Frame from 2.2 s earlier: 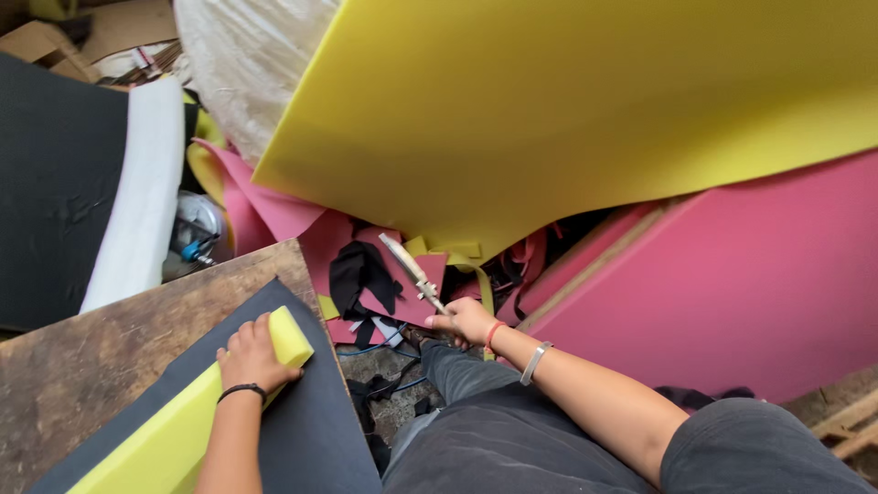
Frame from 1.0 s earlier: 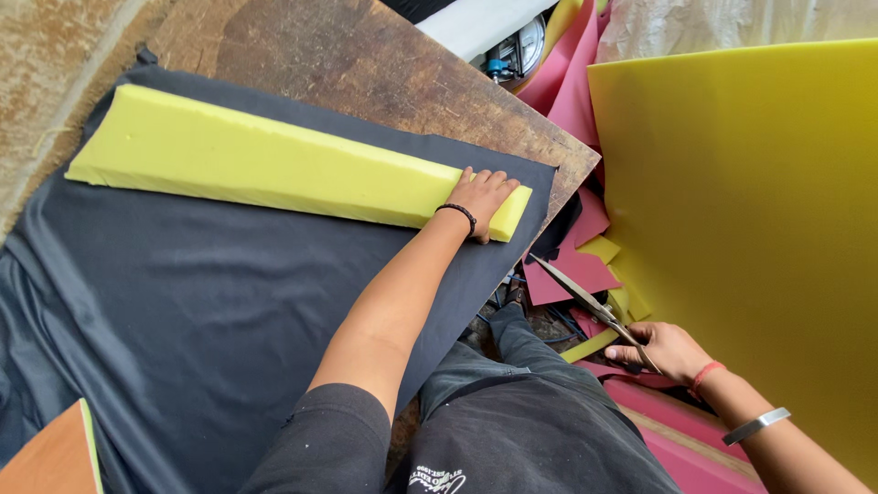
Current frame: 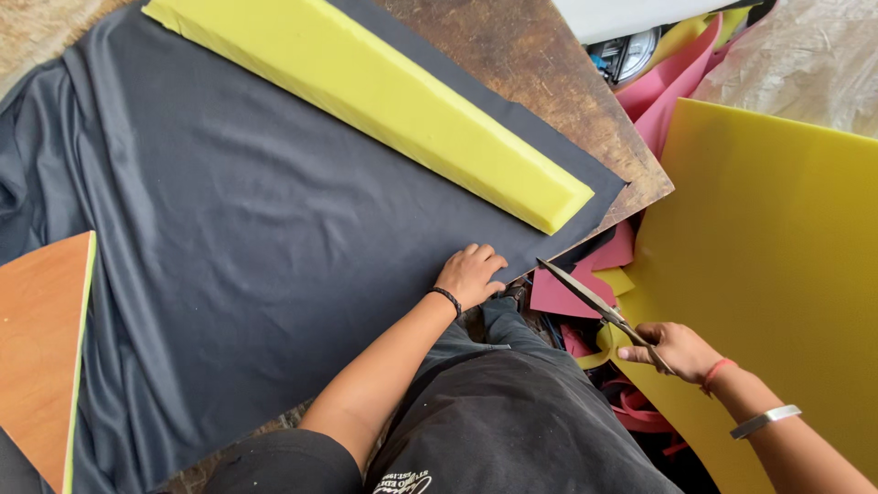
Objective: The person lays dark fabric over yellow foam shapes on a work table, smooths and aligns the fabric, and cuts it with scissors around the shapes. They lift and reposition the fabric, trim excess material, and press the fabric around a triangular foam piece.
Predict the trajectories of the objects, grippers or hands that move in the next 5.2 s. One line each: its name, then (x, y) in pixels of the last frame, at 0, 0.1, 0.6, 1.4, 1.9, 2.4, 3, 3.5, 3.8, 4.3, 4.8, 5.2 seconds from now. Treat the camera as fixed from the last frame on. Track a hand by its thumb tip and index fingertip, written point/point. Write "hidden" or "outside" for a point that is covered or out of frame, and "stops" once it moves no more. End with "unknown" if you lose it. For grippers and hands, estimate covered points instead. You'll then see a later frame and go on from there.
large metal scissors: (610, 316) (615, 316) (581, 280) (549, 243) (495, 215) (465, 197) (426, 167) (381, 146) (372, 135) (343, 121) (307, 102) (284, 89)
large dark grey fabric sheet: (261, 233) (257, 232) (251, 218) (251, 239) (252, 238) (247, 235) (240, 235) (244, 226) (204, 222) stops
left hand: (500, 288)/(501, 265) (496, 275)/(501, 263) (497, 277)/(496, 275) (493, 262)/(501, 264) (479, 261)/(484, 253) (439, 274)/(444, 263) (362, 290)/(371, 281) (308, 297)/(316, 299) (290, 174)/(249, 141) (286, 182)/(219, 139) (263, 160)/(190, 129) (251, 152)/(176, 124)
right hand: (617, 353)/(650, 362) (622, 353)/(653, 362) (587, 319)/(615, 314) (563, 281)/(587, 275) (507, 249)/(528, 251) (469, 227)/(493, 228) (428, 197)/(455, 196) (389, 177)/(419, 178) (380, 167)/(409, 172) (346, 148)/(374, 154) (313, 132)/(345, 131) (288, 118)/(317, 122)

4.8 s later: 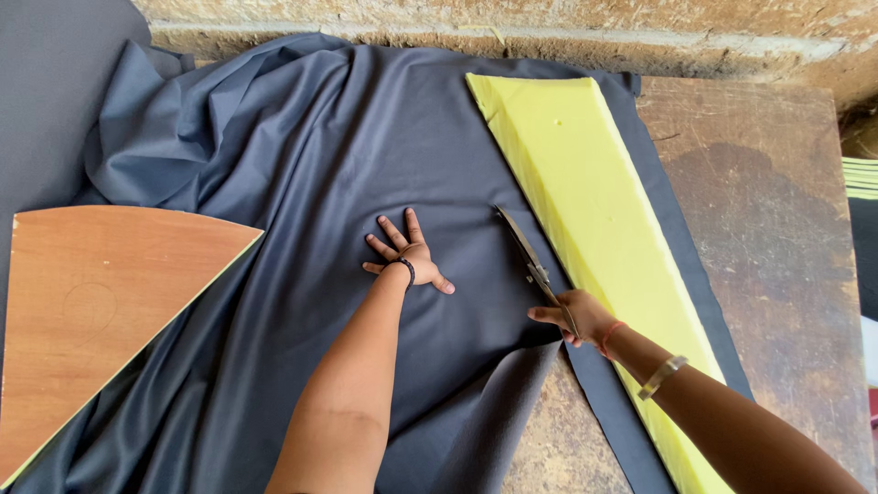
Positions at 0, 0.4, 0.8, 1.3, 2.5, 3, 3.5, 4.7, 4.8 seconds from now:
large metal scissors: (539, 274) (525, 247) (503, 212) (484, 176) (463, 124) (745, 429) (829, 445) (830, 434) (830, 434)
large dark grey fabric sheet: (322, 261) (322, 261) (322, 261) (322, 261) (322, 261) (322, 261) (322, 261) (315, 291) (314, 293)
left hand: (454, 291)/(405, 208) (447, 273)/(395, 193) (440, 256)/(389, 178) (433, 240)/(382, 164) (429, 230)/(384, 148) (415, 261)/(379, 198) (490, 466)/(455, 402) outside/(398, 484) outside
right hand: (528, 311)/(554, 326) (513, 279)/(532, 296) (487, 237)/(514, 257) (471, 206)/(500, 222) (452, 138)/(470, 164) (701, 445)/(697, 460) (794, 493)/(825, 486) outside outside

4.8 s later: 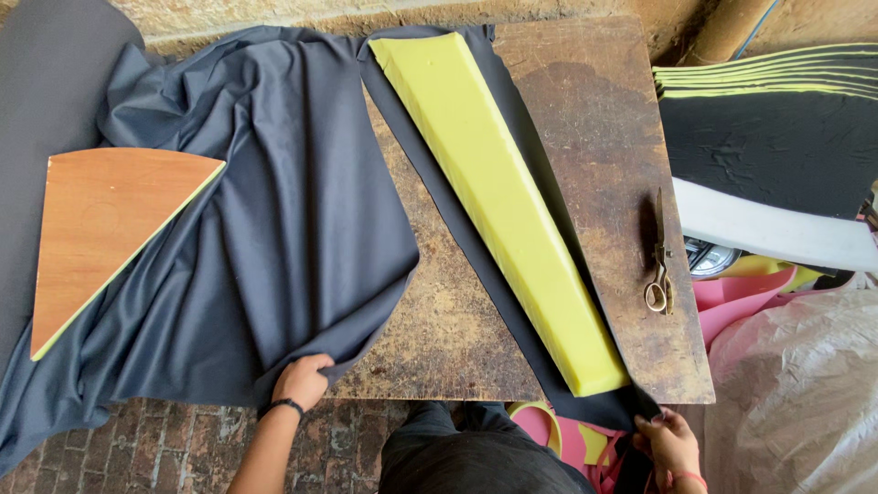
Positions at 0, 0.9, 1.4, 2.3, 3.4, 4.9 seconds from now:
large metal scissors: (660, 255) (660, 255) (662, 258) (555, 199) (340, 97) (383, 87)
large dark grey fabric sheet: (274, 226) (275, 237) (264, 222) (271, 162) (258, 155) (241, 143)
left hand: (319, 375)/(332, 363) (323, 381)/(329, 376) (375, 241)/(377, 226) (366, 115)/(350, 99) (326, 134)/(326, 130) (332, 156)/(322, 135)
right hand: (636, 414)/(648, 406) (694, 357)/(712, 346) (647, 308)/(675, 290) (542, 240)/(547, 248) (325, 111)/(337, 134) (361, 65)/(351, 83)

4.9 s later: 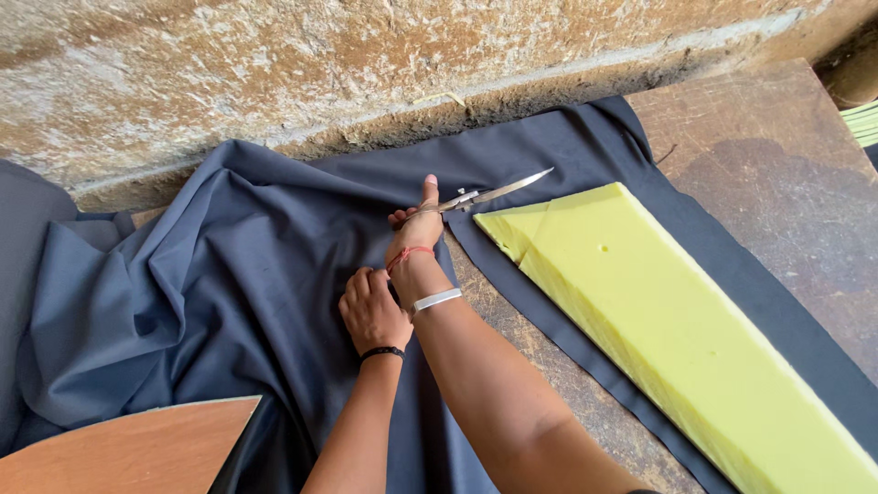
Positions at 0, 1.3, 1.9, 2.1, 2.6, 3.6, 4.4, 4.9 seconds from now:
large metal scissors: (466, 200) (535, 173) (588, 166) (606, 162) (646, 160) outside stops
long tapered yellow foam panel: (686, 350) (686, 350) (686, 350) (686, 350) (686, 350) (686, 350) (712, 439) outside
large dark grey fabric sheet: (274, 329) (313, 436) stops
tapered dark grey fabric piece: hidden hidden hidden hidden (802, 370) (802, 370) (868, 451) (704, 378)
left hand: (402, 304)/(384, 279) (411, 288)/(392, 264) (407, 291)/(390, 265) (407, 293)/(389, 267) (404, 292)/(387, 266) outside outside outside
right hand: (433, 177)/(417, 201) (516, 138)/(492, 160) (565, 132)/(540, 158) (579, 130)/(554, 160) (614, 133)/(600, 159) outside outside outside

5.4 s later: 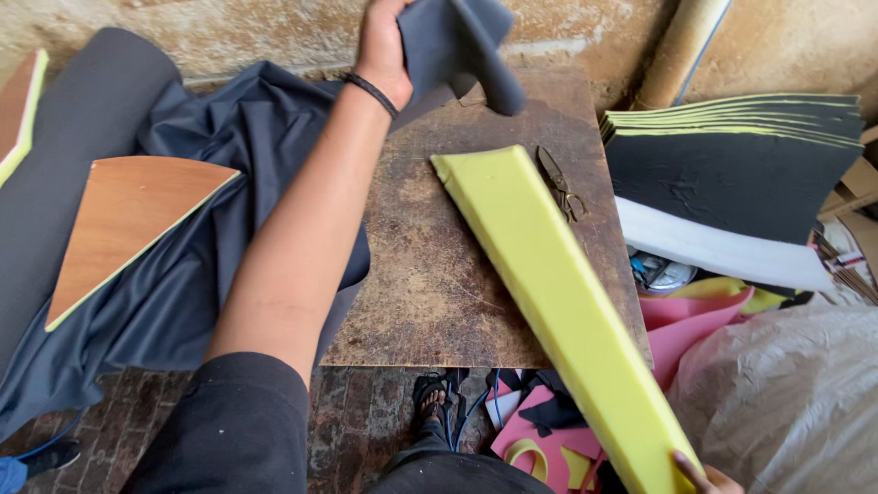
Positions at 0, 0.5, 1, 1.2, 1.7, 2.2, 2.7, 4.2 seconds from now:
long tapered yellow foam panel: (569, 316) (471, 273) (500, 328) (495, 339) (555, 435) hidden hidden hidden
tapered dark grey fabric piece: (446, 55) (455, 188) (506, 237) (525, 267) (507, 296) (514, 323) (489, 312) (500, 324)
left hand: outside (500, 252)/(510, 260) (424, 186)/(430, 189) (403, 158)/(404, 159) (385, 208)/(386, 203) (357, 179)/(343, 172) (488, 380)/(481, 396) (482, 378)/(473, 379)
right hand: (669, 425)/(678, 442) (562, 309)/(525, 305) (601, 324)/(597, 317) (640, 399)/(650, 395) (638, 465)/(659, 461) unknown

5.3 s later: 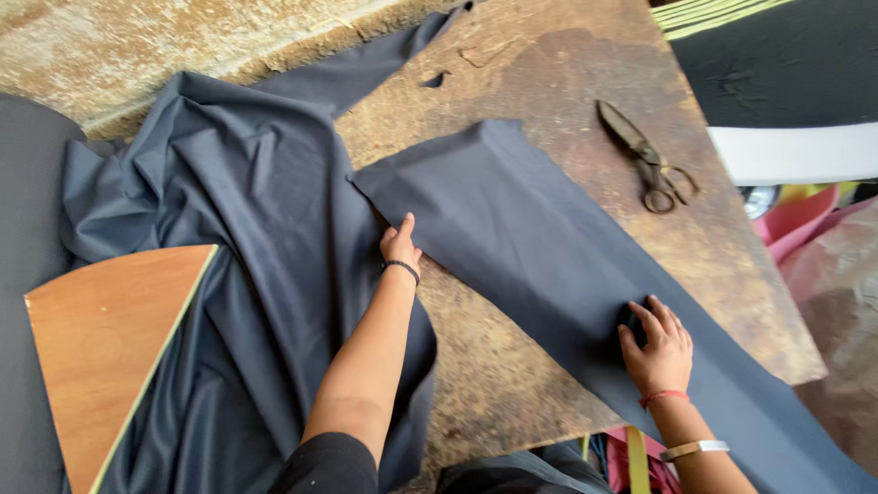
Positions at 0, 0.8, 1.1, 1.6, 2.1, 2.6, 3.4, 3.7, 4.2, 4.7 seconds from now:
tapered dark grey fabric piece: (576, 281) (569, 284) (588, 321) (596, 313) (579, 295) (548, 296) outside outside outside outside
left hand: (413, 207)/(409, 214) (475, 226)/(463, 194) (586, 315)/(588, 267) (589, 308)/(579, 261) (599, 424)/(598, 404) (549, 396)/(519, 357) outside outside outside outside
right hand: (624, 328)/(637, 304) (577, 315)/(609, 285) (624, 365)/(669, 347) (812, 493)/outside (785, 424)/(791, 420) (732, 391)/(729, 382) (328, 441)/(344, 419) outside outside outside

